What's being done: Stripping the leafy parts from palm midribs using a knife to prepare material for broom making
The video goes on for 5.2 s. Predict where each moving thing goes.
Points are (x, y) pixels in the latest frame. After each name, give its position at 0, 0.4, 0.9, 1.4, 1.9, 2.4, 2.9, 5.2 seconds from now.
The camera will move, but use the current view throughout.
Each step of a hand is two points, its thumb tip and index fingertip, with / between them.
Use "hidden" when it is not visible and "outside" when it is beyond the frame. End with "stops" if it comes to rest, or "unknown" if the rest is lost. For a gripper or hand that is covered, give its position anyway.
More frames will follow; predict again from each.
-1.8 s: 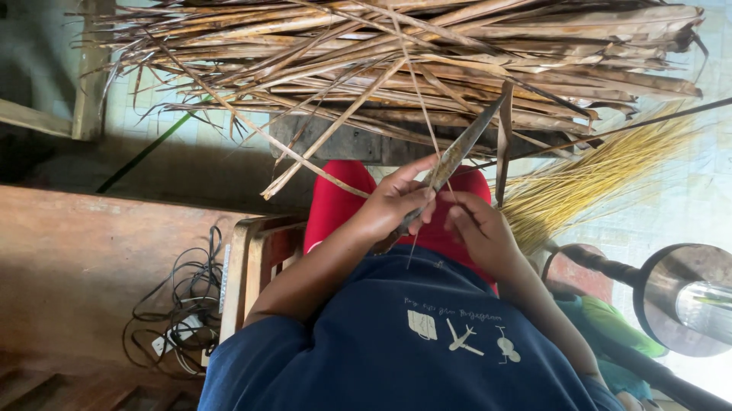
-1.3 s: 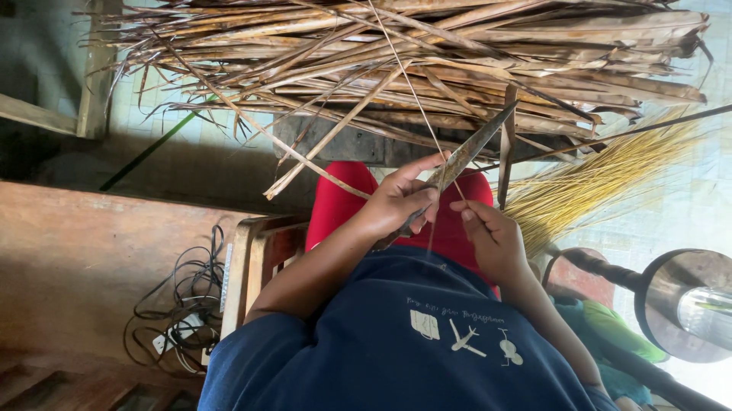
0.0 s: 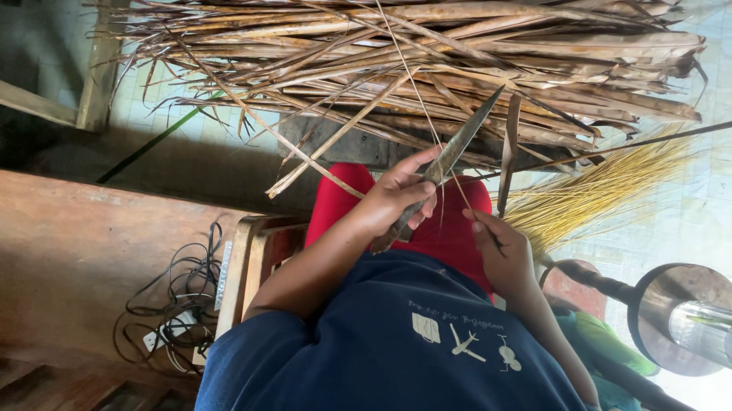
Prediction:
long knife: (439, 170) (421, 149) (418, 154) (435, 179) (428, 167) (425, 163) (420, 155) (368, 99)
thin palm midrib: (430, 126) (420, 124) (415, 119) (420, 115) (420, 124) (421, 125) (419, 126) (414, 150)
left hand: (432, 188)/(441, 149) (417, 170)/(423, 130) (414, 173)/(417, 131) (426, 196)/(438, 155) (422, 186)/(430, 145) (418, 180)/(426, 140) (414, 174)/(422, 135) (362, 112)/(365, 74)
right hand: (474, 222)/(469, 211) (477, 235)/(470, 223) (474, 238)/(467, 226) (472, 226)/(460, 218) (473, 233)/(461, 227) (476, 239)/(466, 233) (488, 253)/(475, 247) unknown

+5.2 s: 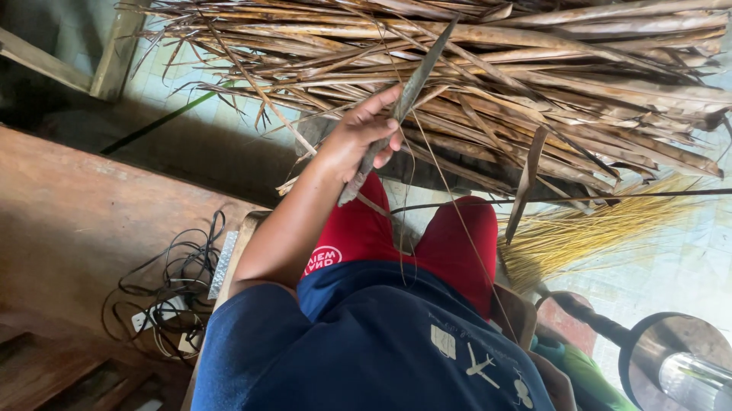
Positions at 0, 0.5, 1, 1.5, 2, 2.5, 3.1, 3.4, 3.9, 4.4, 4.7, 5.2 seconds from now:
long knife: (399, 112) (345, 57) (284, 27) (385, 116) (406, 102) (413, 104) (466, 192) (467, 203) (467, 206) (468, 207) (445, 195) (397, 158)
thin palm midrib: (438, 169) (421, 166) (463, 175) (482, 177) (452, 183) (452, 179) (489, 219) (488, 213) (490, 217) (486, 219) (458, 204) (425, 189)
left hand: (392, 124)/(400, 86) (345, 69)/(350, 33) (286, 10)/outside (378, 124)/(389, 91) (396, 119)/(411, 87) (401, 126)/(420, 83) (457, 197)/(478, 162) (456, 211)/(480, 174) (455, 214)/(481, 175) (450, 217)/(475, 177) (431, 206)/(451, 169) (387, 172)/(399, 136)

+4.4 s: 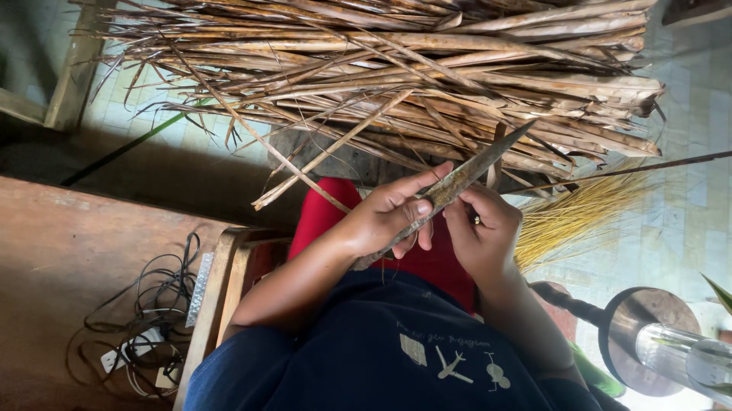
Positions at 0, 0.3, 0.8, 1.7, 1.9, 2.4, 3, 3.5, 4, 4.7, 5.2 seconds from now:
long knife: (444, 194) (421, 185) (372, 155) (313, 144) (393, 187) (396, 175) (365, 151) (365, 177) (399, 186) (338, 146) (408, 190)
thin palm midrib: (462, 203) (435, 192) (402, 182) (445, 175) (440, 174) (439, 186) (452, 199) (455, 200) (454, 202) (461, 205) (448, 194)
left hand: (428, 206)/(448, 166) (409, 197)/(424, 160) (364, 168)/(372, 134) (311, 150)/(318, 106) (384, 199)/(402, 155) (389, 183)/(408, 141) (356, 163)/(369, 114) (356, 192)/(371, 129) (388, 196)/(413, 154) (330, 153)/(341, 100) (399, 199)/(419, 157)
right hand: (453, 189)/(448, 197) (436, 192)/(431, 192) (416, 196)/(411, 190) (455, 190)/(455, 179) (452, 189)/(448, 180) (455, 201)/(454, 196) (468, 217)/(465, 207) (468, 209)/(457, 204) (464, 213)/(455, 205) (475, 222)/(466, 214) (462, 207)/(459, 200)

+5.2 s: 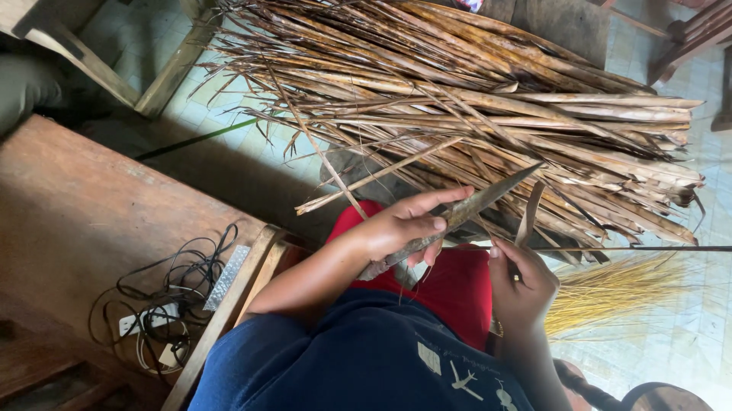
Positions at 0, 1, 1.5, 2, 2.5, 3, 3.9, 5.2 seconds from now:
long knife: (452, 218) (389, 167) (481, 241) (479, 228) (416, 172) (489, 274) (435, 212) (473, 254)
thin palm midrib: (487, 231) (514, 248) (506, 246) (502, 243) (512, 249) (497, 247) (480, 251) (497, 244)
left hand: (443, 224)/(467, 191) (385, 174)/(396, 130) (468, 249)/(499, 218) (465, 238)/(494, 207) (408, 181)/(420, 139) (466, 277)/(506, 236) (425, 219)/(450, 181) (463, 259)/(491, 229)
right hand: (496, 246)/(495, 239) (522, 262)/(521, 257) (503, 253)/(505, 250) (505, 258)/(507, 255) (518, 263)/(517, 258) (496, 261)/(499, 252) (490, 273)/(488, 265) (507, 248)/(503, 248)

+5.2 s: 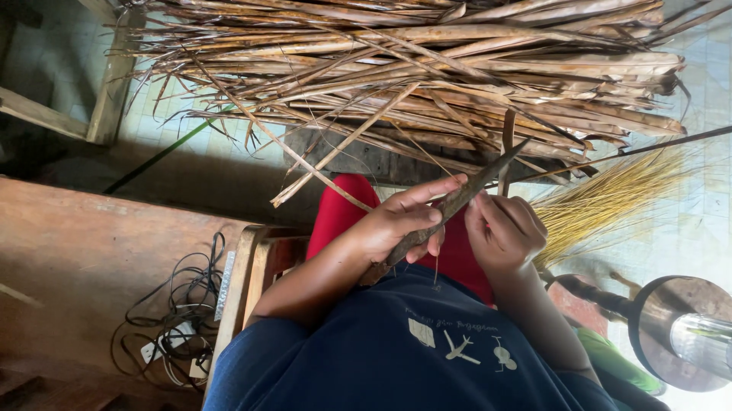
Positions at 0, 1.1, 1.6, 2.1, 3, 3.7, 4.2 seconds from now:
long knife: (446, 209) (379, 169) (418, 184) (460, 209) (415, 185) (380, 161) (448, 215)
thin palm midrib: (469, 192) (474, 191) (491, 173) (468, 181) (472, 196) (478, 202) (471, 196)
left hand: (437, 216)/(460, 177) (377, 174)/(380, 123) (414, 193)/(416, 145) (449, 215)/(469, 181) (411, 189)/(425, 146) (373, 168)/(381, 125) (430, 221)/(455, 177)
right hand: (480, 193)/(475, 195) (488, 199)/(487, 193) (489, 185)/(497, 179) (485, 187)/(478, 195) (486, 205)/(490, 201) (494, 213)/(500, 214) (476, 206)/(479, 203)

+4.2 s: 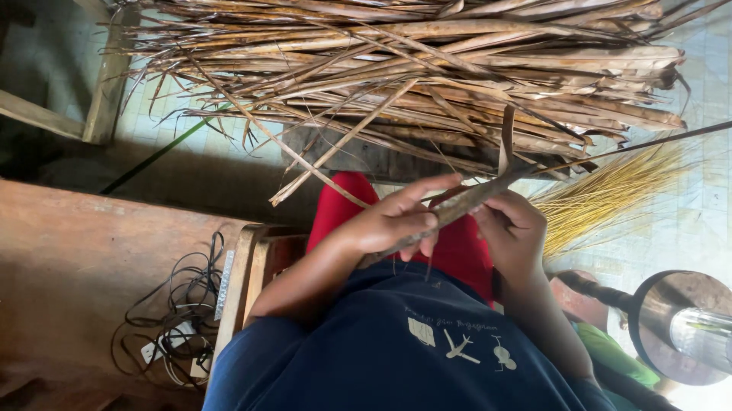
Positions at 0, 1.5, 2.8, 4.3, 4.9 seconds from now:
long knife: (448, 213) (401, 165) (449, 201) (438, 200) (411, 182)
thin palm midrib: (471, 194) (471, 198) (462, 188) (455, 187) (452, 189)
left hand: (430, 219)/(454, 175) (398, 168)/(408, 124) (437, 211)/(461, 172) (429, 206)/(453, 175) (405, 184)/(424, 148)
right hand: (476, 203)/(479, 200) (484, 220)/(486, 213) (468, 198)/(465, 196) (460, 200)/(458, 195) (469, 212)/(466, 205)

